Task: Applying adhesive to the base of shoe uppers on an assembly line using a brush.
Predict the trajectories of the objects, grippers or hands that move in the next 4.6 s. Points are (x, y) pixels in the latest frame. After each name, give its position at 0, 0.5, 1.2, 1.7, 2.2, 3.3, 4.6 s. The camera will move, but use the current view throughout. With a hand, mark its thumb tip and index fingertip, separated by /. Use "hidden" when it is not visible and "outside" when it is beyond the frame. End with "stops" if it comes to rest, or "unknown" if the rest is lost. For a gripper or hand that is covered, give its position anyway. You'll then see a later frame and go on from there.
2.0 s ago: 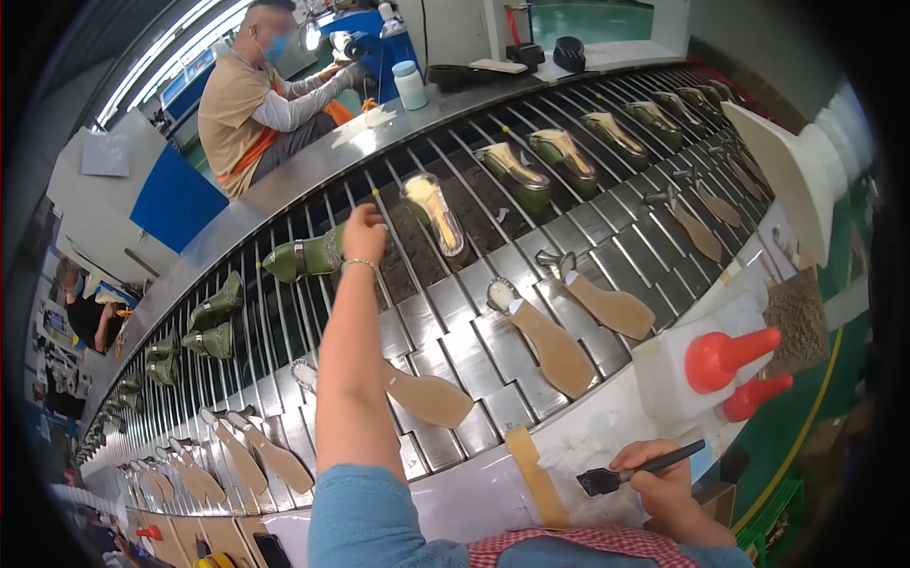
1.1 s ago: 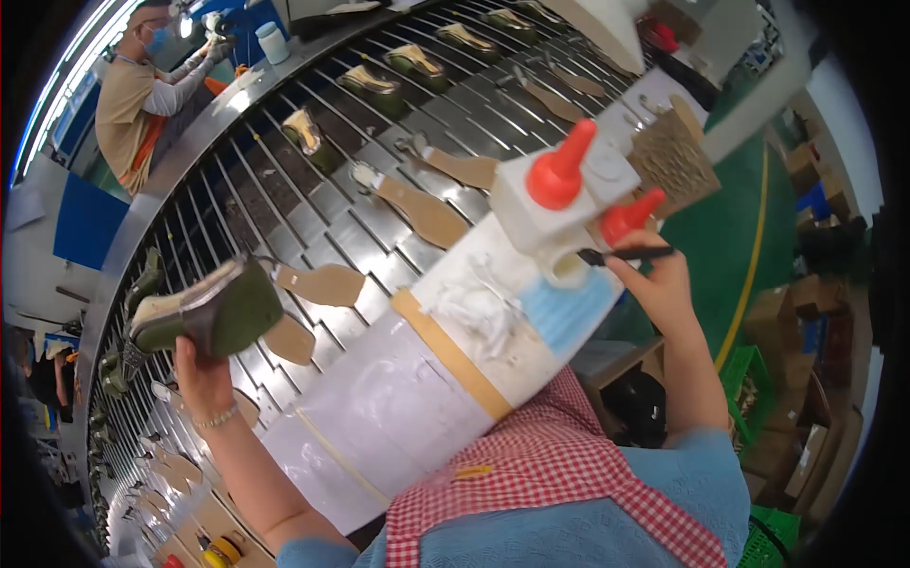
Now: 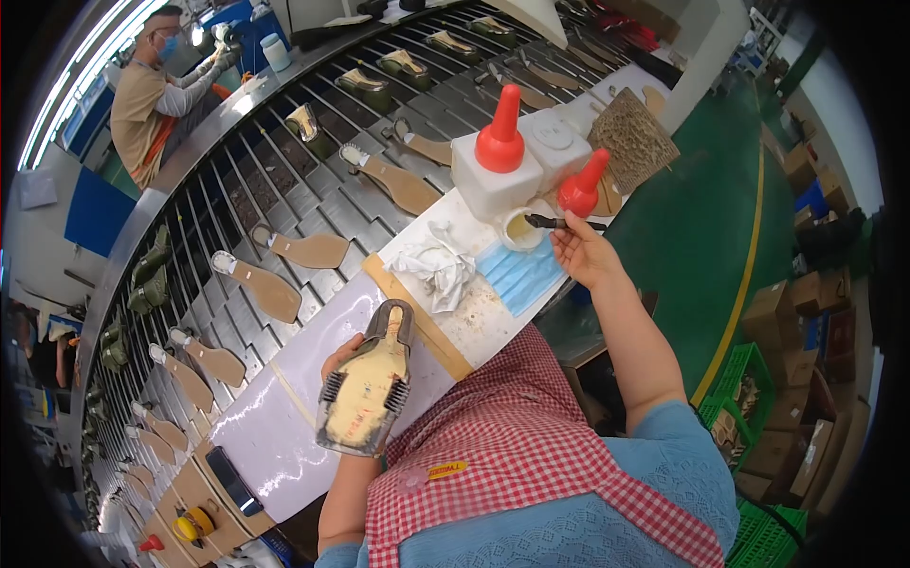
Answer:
black glue brush: (563, 223) (532, 314) (481, 407) (493, 352) (453, 393) (456, 418) (551, 254)
shoe upper on green last: (367, 379) (422, 381) (420, 390) (338, 375) (395, 402) (404, 409) (375, 408)
left hand: (398, 367)/(356, 340) (431, 379)/(388, 352) (415, 385)/(392, 369) (370, 399)/(354, 349) (385, 459)/(422, 382) (393, 458)/(426, 384) (355, 432)/(388, 384)
right hand: (567, 213)/(563, 222) (539, 320)/(527, 304) (460, 428)/(458, 411) (498, 353)/(490, 333) (433, 406)/(435, 385) (435, 433)/(437, 411) (532, 268)/(542, 253)

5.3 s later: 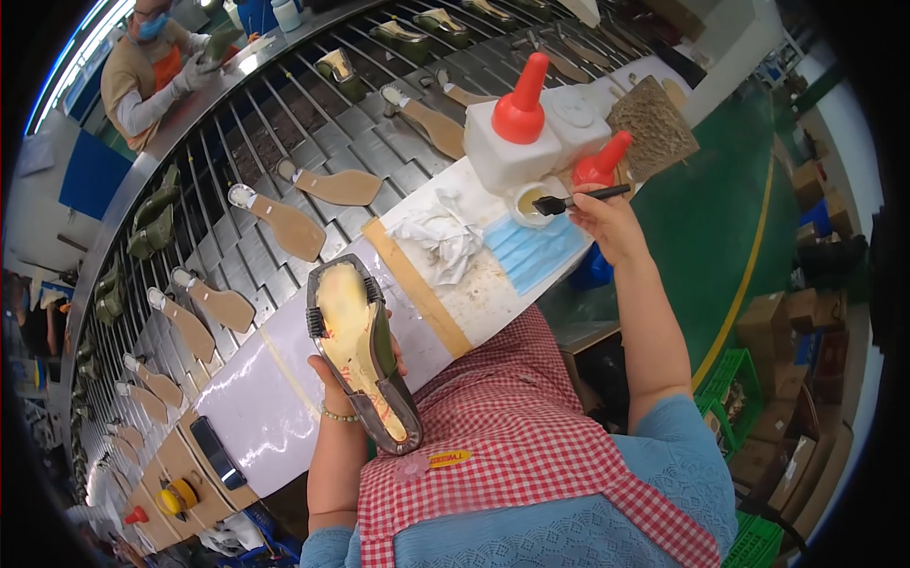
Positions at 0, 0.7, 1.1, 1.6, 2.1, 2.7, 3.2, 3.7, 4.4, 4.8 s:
black glue brush: (582, 197) (537, 315) (488, 387) (489, 419) (486, 415) (491, 391) (455, 330) (434, 333) (424, 359) (436, 331)
shoe upper on green last: (363, 352) (414, 345) (421, 360) (424, 364) (424, 369) (373, 362) (376, 404) (370, 407) (369, 410) (291, 357)
left hand: (299, 361)/(384, 311) (349, 336)/(425, 316) (364, 343)/(436, 327) (368, 352)/(437, 335) (367, 354)/(438, 340) (333, 377)/(380, 332) (394, 392)/(349, 390) (388, 398)/(343, 394) (382, 400)/(340, 398) (273, 389)/(281, 328)
right hand: (577, 196)/(576, 190) (539, 326)/(530, 306) (467, 409)/(463, 390) (473, 445)/(467, 429) (461, 436)/(456, 419) (477, 426)/(470, 404) (441, 340)/(441, 322) (413, 345)/(416, 331) (405, 368)/(410, 355) (424, 344)/(423, 327)

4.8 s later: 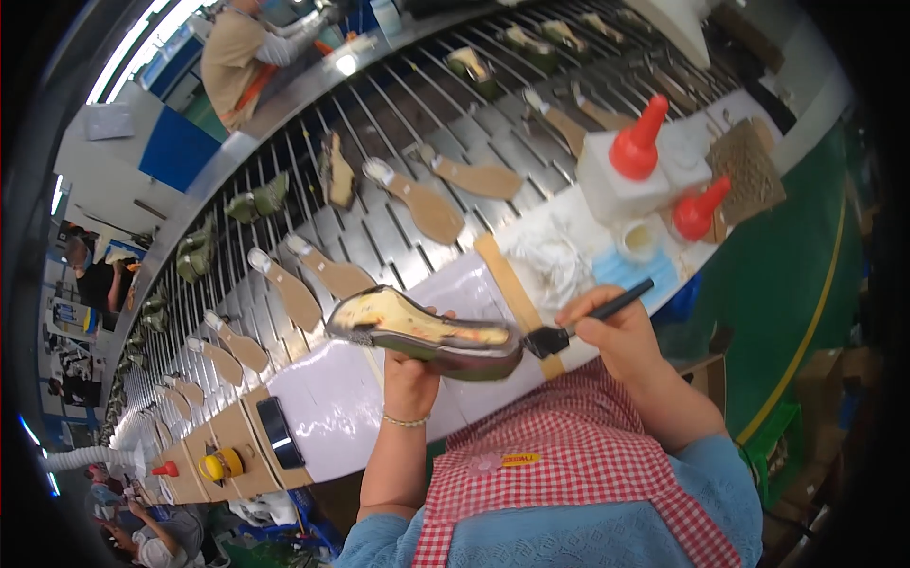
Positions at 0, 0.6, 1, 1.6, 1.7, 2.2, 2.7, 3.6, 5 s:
black glue brush: (589, 318) (604, 268) (584, 251) (635, 269) (659, 261) (650, 239) (649, 247) (657, 248) (541, 405)
shoe upper on green last: (424, 334) (376, 95) (410, 104) stops
shoe upper on green last: (336, 170) (336, 170) (336, 170) (321, 186) (317, 184) (375, 344) (401, 344) (431, 373) (445, 388)
left hand: (408, 360)/(415, 305) (377, 97)/(369, 84) (375, 114)/(358, 109) (294, 175)/(292, 168) (281, 174)/(286, 164) (329, 290)/(338, 293) (413, 340)/(401, 323) (480, 383)/(425, 340) (470, 401)/(436, 361)
right hand: (577, 329)/(576, 314) (599, 276)/(597, 268) (578, 260)/(576, 250) (631, 272)/(630, 261) (656, 264)/(660, 250) (640, 251)/(647, 240) (640, 258)/(646, 249) (682, 245)/(671, 254) (529, 424)/(528, 402)

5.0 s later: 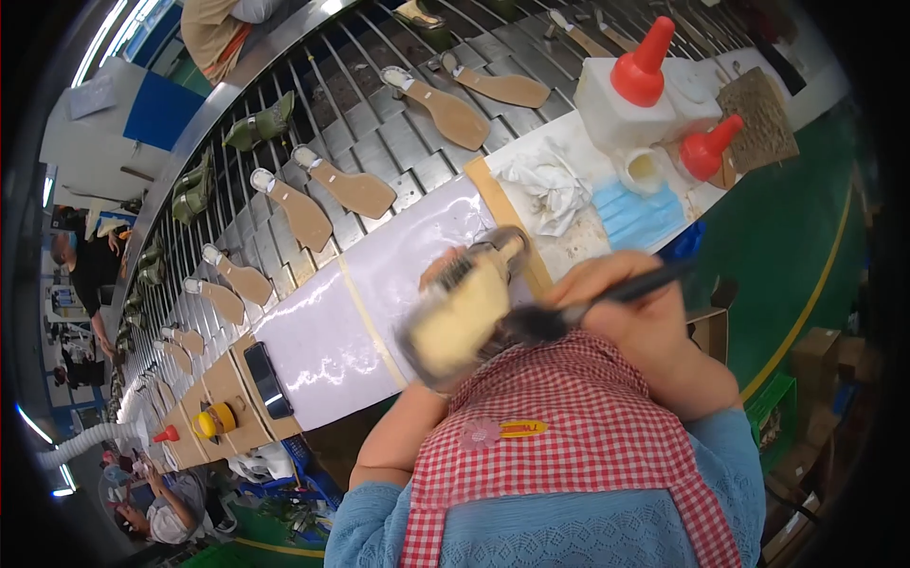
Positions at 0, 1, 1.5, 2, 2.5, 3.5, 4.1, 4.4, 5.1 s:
black glue brush: (597, 298) (593, 302) (686, 189) (673, 180) (674, 182) (562, 391) (549, 411) (589, 317) (516, 306)
shoe upper on green last: (462, 308) (510, 324) (476, 317) (440, 312) (447, 307) (481, 328) (477, 332) (396, 305) (429, 362)
left hand: (499, 313)/(462, 268) (513, 372)/(531, 305) (467, 335)/(482, 297) (414, 313)/(443, 279) (403, 288)/(450, 267) (457, 310)/(490, 287) (452, 313)/(484, 288) (411, 331)/(395, 282) (468, 383)/(407, 333)
right hand: (585, 321)/(582, 296) (560, 313)/(569, 295) (667, 196)/(675, 183) (661, 188)/(666, 181) (695, 186)/(685, 189) (534, 399)/(541, 386) (525, 425)/(528, 411) (575, 330)/(574, 304) (493, 314)/(493, 301)

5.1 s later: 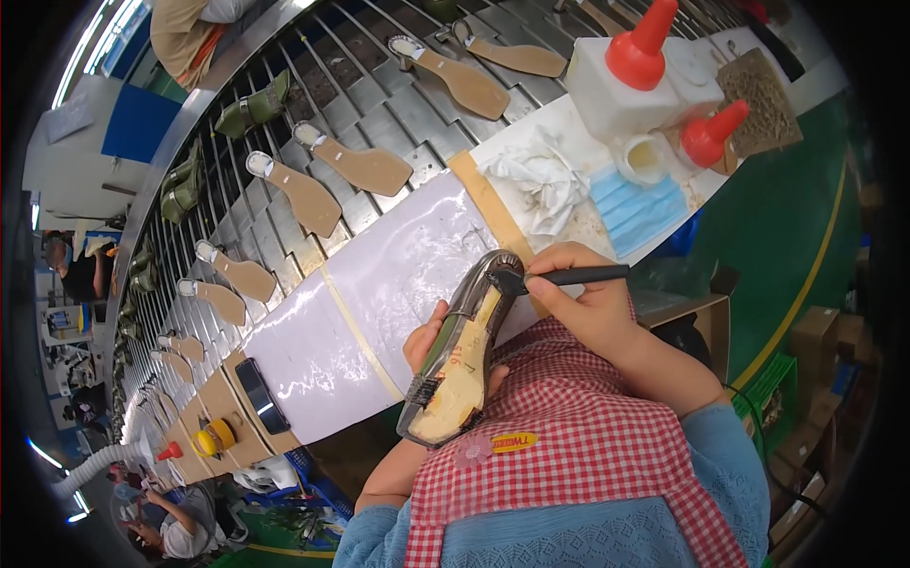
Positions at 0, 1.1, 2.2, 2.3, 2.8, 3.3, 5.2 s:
black glue brush: (562, 277) (590, 261) (569, 152) (560, 151) (640, 162) (654, 164) (541, 413)
shoe upper on green last: (461, 349) (386, 288) (358, 30) stops
shoe upper on green last: (253, 106) (253, 106) (253, 106) (253, 106) (200, 134) (284, 259) (474, 346)
left hand: (505, 369)/(436, 318) (374, 310)/(369, 270) (288, 73)/(284, 50) (267, 96)/(264, 69) (229, 125)/(203, 124) (279, 279)/(265, 237) (479, 339)/(444, 313)
right hand: (537, 287)/(536, 273) (563, 275)/(566, 256) (563, 159)/(560, 151) (556, 158)/(555, 149) (631, 169)/(635, 155) (647, 175)/(654, 163) (518, 422)/(520, 406)

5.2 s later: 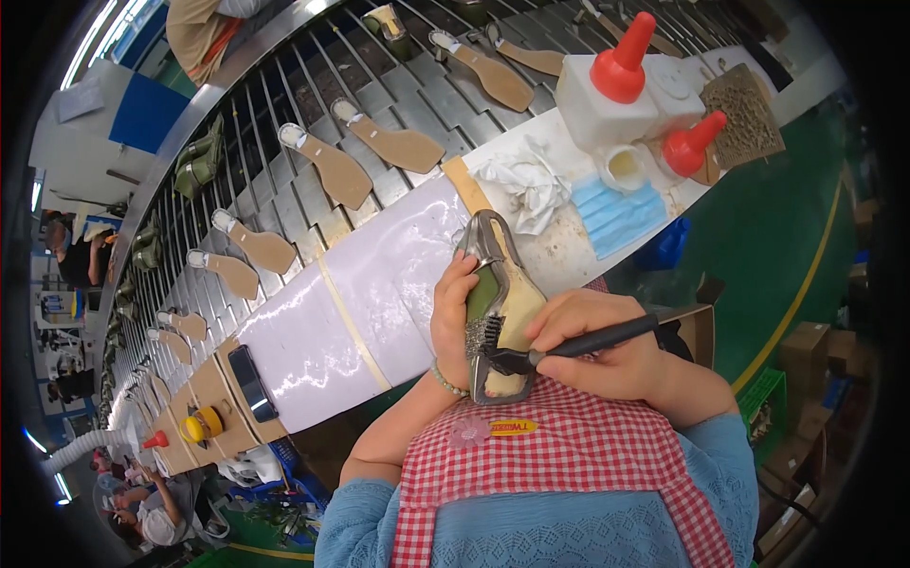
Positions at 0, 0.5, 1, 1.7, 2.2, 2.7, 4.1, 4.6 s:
black glue brush: (572, 346) (620, 285) (591, 312) (588, 358) (683, 185) (657, 175) (542, 390) (536, 399)
shoe upper on green last: (499, 307) (417, 272) (492, 323) (498, 337) (460, 328) (417, 316) (463, 341) (462, 345)
left hand: (501, 304)/(473, 275) (448, 300)/(440, 238) (452, 369)/(505, 287) (458, 379)/(513, 304) (429, 358)/(470, 300) (361, 328)/(435, 286) (422, 317)/(489, 303) (422, 322)/(489, 303)
right hand: (551, 357)/(554, 339) (612, 302)/(607, 277) (558, 325)/(564, 300) (557, 378)/(564, 357) (659, 193)/(665, 180) (647, 179)/(650, 172) (510, 403)/(514, 386) (505, 414)/(508, 400)

